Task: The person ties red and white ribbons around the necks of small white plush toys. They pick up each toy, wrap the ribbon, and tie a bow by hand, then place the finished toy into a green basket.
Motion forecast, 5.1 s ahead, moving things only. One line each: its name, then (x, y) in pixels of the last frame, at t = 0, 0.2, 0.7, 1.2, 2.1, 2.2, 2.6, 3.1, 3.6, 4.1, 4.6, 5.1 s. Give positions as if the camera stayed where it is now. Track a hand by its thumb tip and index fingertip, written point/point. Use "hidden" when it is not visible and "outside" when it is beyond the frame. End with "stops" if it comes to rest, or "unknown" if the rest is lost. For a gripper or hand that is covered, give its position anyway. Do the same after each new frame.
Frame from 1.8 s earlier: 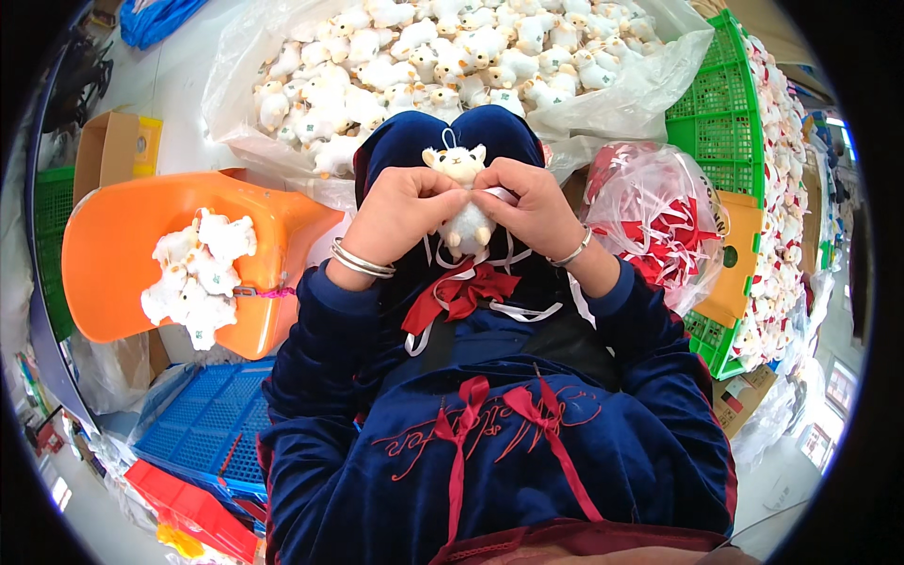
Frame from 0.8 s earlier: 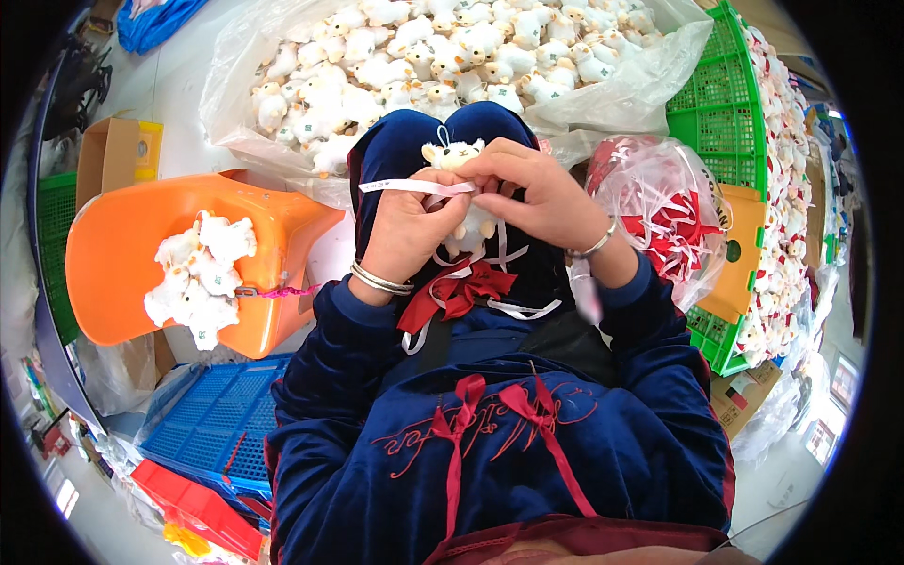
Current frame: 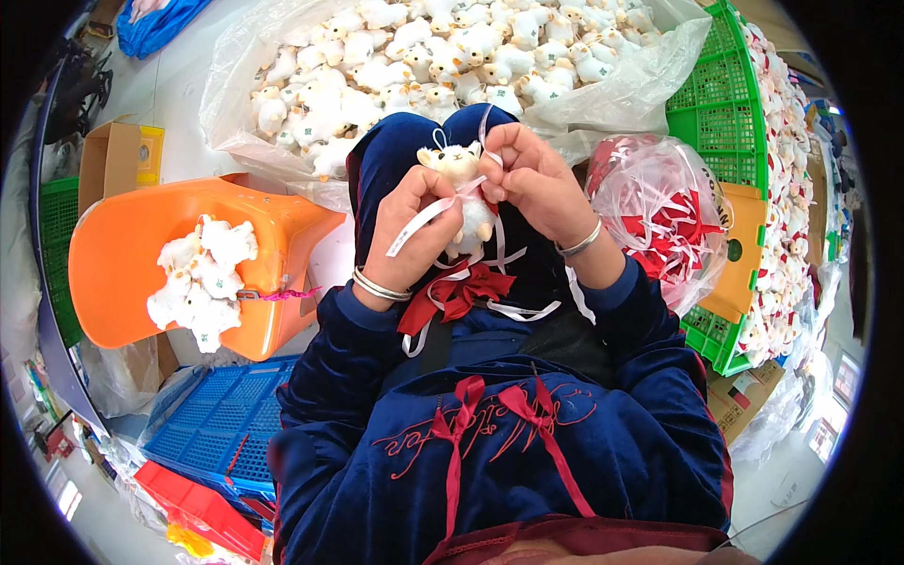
left hand: (456, 202)/(454, 197) (459, 208)/(466, 183) (409, 225)/(432, 203) (456, 209)/(461, 190) (459, 194)/(452, 186) (460, 199)/(454, 191) (456, 211)/(450, 196) (459, 209)/(453, 194) (451, 199)/(457, 185) (460, 203)/(455, 191) (459, 196)/(455, 191) (461, 199)/(453, 181)
right hand: (499, 175)/(486, 148) (492, 184)/(491, 163) (478, 202)/(483, 193) (490, 182)/(499, 204) (461, 185)/(457, 174) (461, 185)/(452, 177) (492, 195)/(485, 188) (481, 198)/(486, 187) (479, 173)/(494, 200) (484, 183)/(492, 206) (472, 208)/(479, 197) (480, 186)/(484, 180)

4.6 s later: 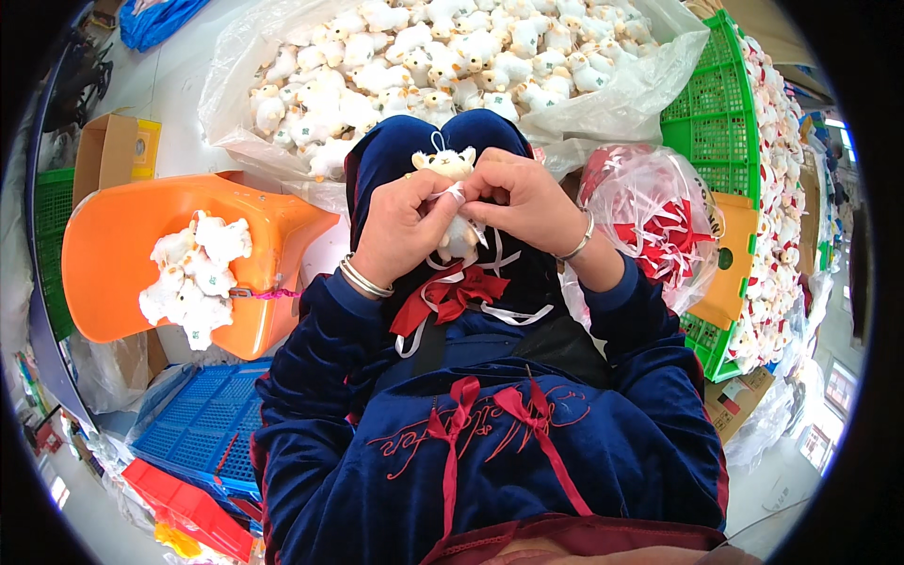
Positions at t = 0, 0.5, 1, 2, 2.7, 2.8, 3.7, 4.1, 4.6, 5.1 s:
red cape with white ribbon ties: (458, 192) (461, 191) (468, 201) (460, 205) (467, 201) (468, 202) (474, 196) (469, 191) (487, 192) (477, 191)
left hand: (456, 199)/(451, 194) (457, 202)/(450, 184) (458, 214)/(441, 192) (430, 226)/(414, 230) (452, 211)/(459, 212) (453, 211)/(458, 209) (469, 210)/(471, 200) (477, 202)/(481, 192) (476, 201)/(474, 198) (473, 203)/(472, 200)
right hand: (468, 211)/(476, 200) (477, 190)/(480, 184) (491, 206)/(486, 198) (485, 164)/(494, 187) (470, 204)/(473, 192) (471, 202)/(475, 192) (483, 199)/(483, 197) (480, 185)/(483, 187) (509, 185)/(505, 183) (487, 184)/(486, 207)

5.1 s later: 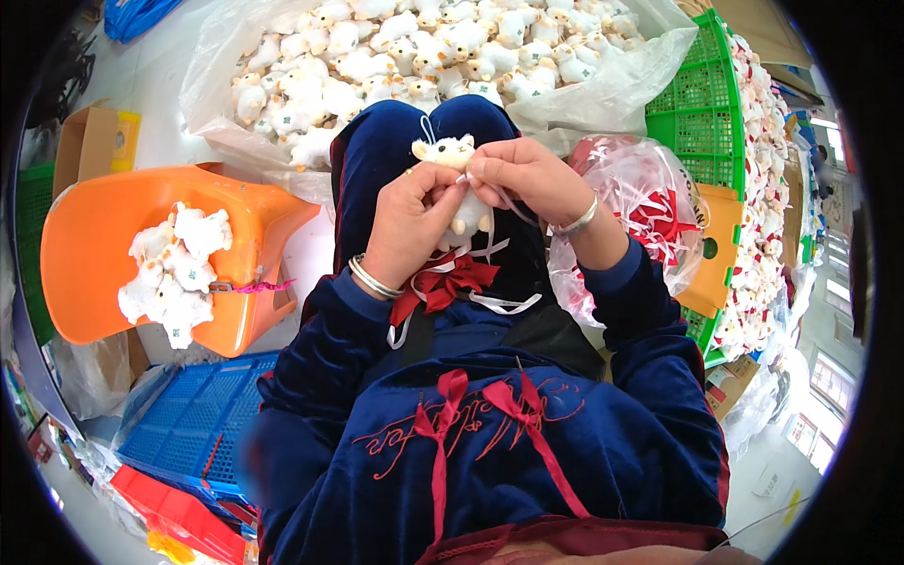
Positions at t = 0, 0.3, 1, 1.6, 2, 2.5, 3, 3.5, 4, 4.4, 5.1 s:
left hand: (462, 190)/(460, 187) (463, 186)/(463, 183) (464, 189)/(460, 187) (465, 190)/(461, 188) (463, 185)/(464, 184) (463, 186)/(463, 179) (464, 187)/(463, 182) (466, 204)/(463, 197) (468, 212)/(460, 206) (466, 213)/(458, 207) (465, 200)/(466, 185)
right hand: (476, 170)/(475, 193) (479, 175)/(471, 179) (512, 142)/(519, 140) (503, 171)/(500, 171) (479, 193)/(469, 174) (476, 184)/(477, 182) (483, 181)/(482, 175) (496, 173)/(504, 178) (476, 157)/(488, 166) (512, 113)/(520, 102) (478, 190)/(481, 186)

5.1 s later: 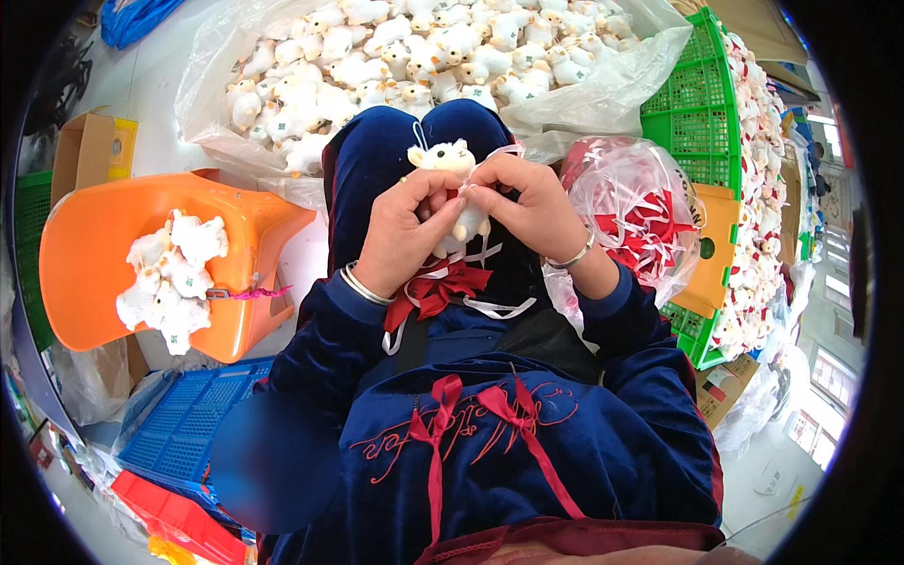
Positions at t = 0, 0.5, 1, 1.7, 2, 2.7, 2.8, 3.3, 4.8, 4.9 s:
left hand: (457, 205)/(458, 190) (460, 197)/(463, 186) (458, 196)/(458, 186) (455, 194)/(454, 187) (455, 191)/(454, 185) (454, 186)/(458, 180) (454, 185)/(458, 181) (465, 202)/(464, 199) (451, 187)/(447, 189) (451, 188)/(446, 190)
right hand: (470, 195)/(473, 191) (486, 183)/(478, 180) (484, 182)/(479, 163) (482, 186)/(481, 196) (475, 187)/(472, 206) (469, 187)/(463, 176) (468, 187)/(465, 177) (468, 174)/(470, 179) (463, 193)/(464, 184) (463, 191)/(464, 183)

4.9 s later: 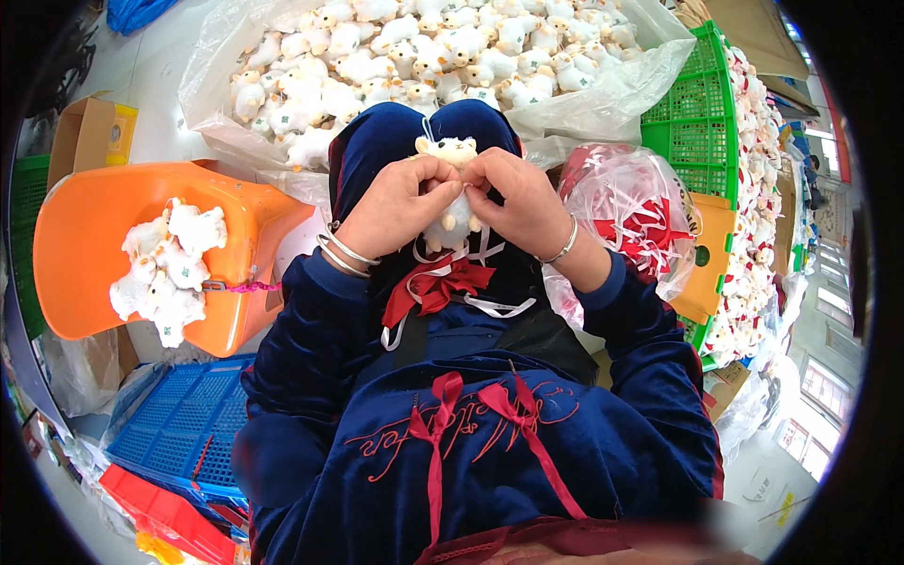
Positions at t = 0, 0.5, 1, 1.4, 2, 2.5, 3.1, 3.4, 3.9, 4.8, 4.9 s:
left hand: (457, 186)/(452, 189) (456, 195)/(454, 190) (457, 196)/(458, 187) (455, 199)/(452, 192) (450, 201)/(447, 194) (455, 196)/(458, 187) (456, 196)/(455, 191) (445, 197)/(441, 189) (446, 181)/(439, 197) (449, 205)/(430, 197) (449, 207)/(431, 196)
right hand: (469, 191)/(470, 182) (471, 199)/(475, 190) (470, 200)/(477, 191) (471, 199)/(472, 186) (466, 200)/(471, 191) (468, 201)/(474, 194) (474, 202)/(472, 185) (484, 194)/(483, 180) (474, 224)/(484, 220) (524, 172)/(515, 184) (506, 175)/(501, 185)

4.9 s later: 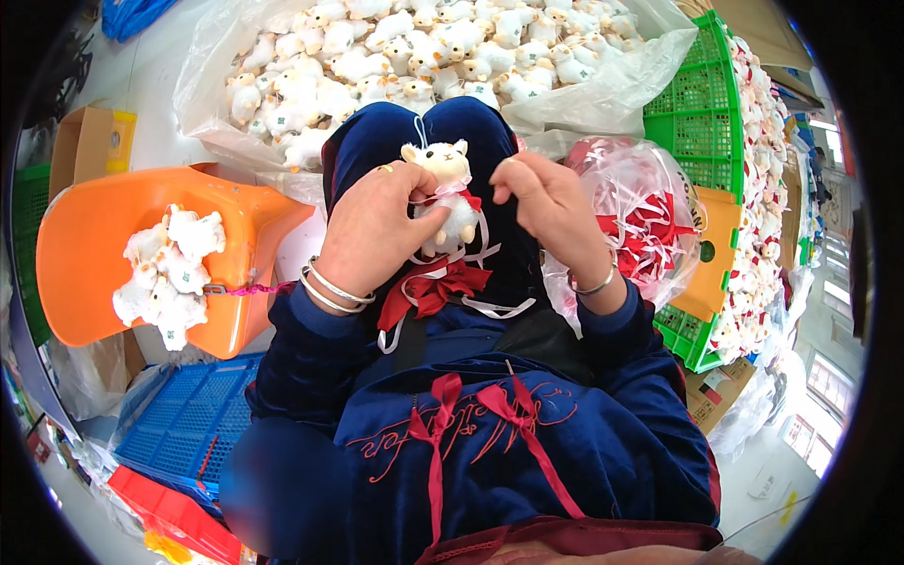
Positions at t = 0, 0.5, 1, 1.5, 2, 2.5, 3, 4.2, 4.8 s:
left hand: (443, 208)/(424, 196) (420, 193)/(417, 181) (443, 196)/(430, 190) (458, 198)/(436, 193) (465, 206)/(430, 193) (470, 211)/(430, 193) (480, 205)/(452, 190) (435, 198)/(436, 212) (436, 201)/(441, 220)
right hand: (500, 173)/(496, 184) (475, 224)/(467, 219) (471, 193)/(472, 186) (477, 226)/(469, 221) (476, 194)/(474, 178) (473, 198)/(473, 190) (473, 184)/(483, 191) (471, 181)/(467, 197) (464, 186)/(466, 200)

